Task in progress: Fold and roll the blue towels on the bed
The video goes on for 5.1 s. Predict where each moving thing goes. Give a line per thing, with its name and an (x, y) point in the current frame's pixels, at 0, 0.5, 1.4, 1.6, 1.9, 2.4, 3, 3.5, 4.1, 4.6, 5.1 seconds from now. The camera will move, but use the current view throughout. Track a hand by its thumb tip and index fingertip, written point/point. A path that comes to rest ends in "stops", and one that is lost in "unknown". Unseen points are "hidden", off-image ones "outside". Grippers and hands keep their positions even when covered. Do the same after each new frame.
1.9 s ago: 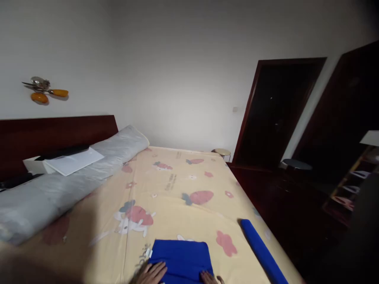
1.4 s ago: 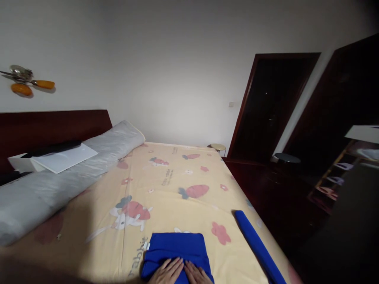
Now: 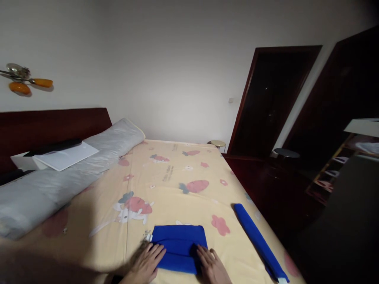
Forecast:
left hand: (152, 269)/(167, 251) (157, 259)/(160, 252) (167, 250)/(170, 239) (176, 254)/(179, 241) (156, 234)/(155, 226) (151, 231)/(152, 232) (151, 228)/(152, 230) (152, 226)/(155, 221) (154, 268)/(164, 244) (153, 263)/(163, 249) (150, 256)/(163, 243)
right hand: (205, 268)/(195, 251) (198, 275)/(193, 259) (193, 252)/(192, 245) (184, 253)/(184, 243) (198, 239)/(199, 232) (205, 242)/(199, 233) (199, 240)/(196, 238) (202, 240)/(198, 227) (204, 275)/(200, 247) (206, 270)/(199, 256) (203, 262)/(195, 243)

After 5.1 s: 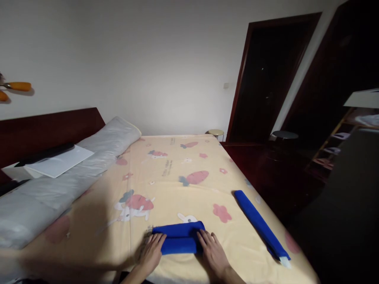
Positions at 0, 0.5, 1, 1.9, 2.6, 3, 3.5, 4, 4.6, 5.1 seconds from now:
blue towel with white tag: (179, 239) (178, 238) (179, 237) (178, 241) (182, 244) (181, 244) (177, 246) stops
left hand: (155, 250)/(166, 236) (171, 248)/(173, 232) (158, 258)/(173, 242) (157, 248)/(169, 234) (154, 256)/(163, 235) (156, 252)/(163, 235) (153, 256)/(157, 232) (165, 252)/(168, 234) (158, 252)/(164, 235) (159, 256)/(164, 236)
right hand: (206, 250)/(197, 233) (204, 256)/(196, 230) (199, 254)/(190, 240) (198, 251)/(189, 237) (210, 251)/(200, 235) (203, 250)/(198, 232) (204, 254)/(194, 232) (203, 256)/(196, 233) (197, 258)/(191, 234) (198, 253)/(192, 235)

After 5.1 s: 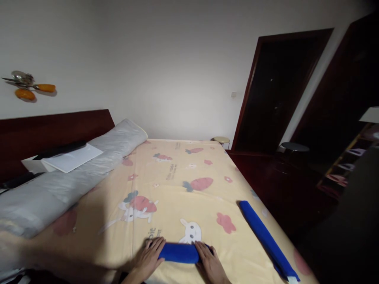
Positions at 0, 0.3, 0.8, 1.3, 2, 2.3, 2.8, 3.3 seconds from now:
blue towel with white tag: (179, 252) (179, 253) (180, 253) (181, 254) (181, 255) (181, 255) (182, 244) (200, 240)
left hand: (161, 260)/(166, 240) (161, 260)/(166, 240) (161, 261)/(166, 241) (159, 262)/(163, 246) (153, 261)/(161, 248) (152, 261)/(160, 246) (158, 262)/(162, 244) outside/(179, 254)
right hand: (199, 263)/(194, 243) (203, 263)/(197, 242) (205, 264)/(197, 243) (206, 267)/(199, 246) (207, 264)/(201, 246) (205, 268)/(198, 248) (201, 238)/(205, 233) (208, 225)/(210, 216)

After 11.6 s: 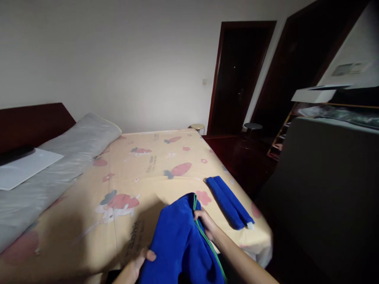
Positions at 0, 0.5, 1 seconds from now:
blue towel with green trim: (181, 245) (126, 215) (84, 193)
right hand: (195, 219)/(191, 213) (190, 215)/(187, 207) (189, 213)/(185, 212)

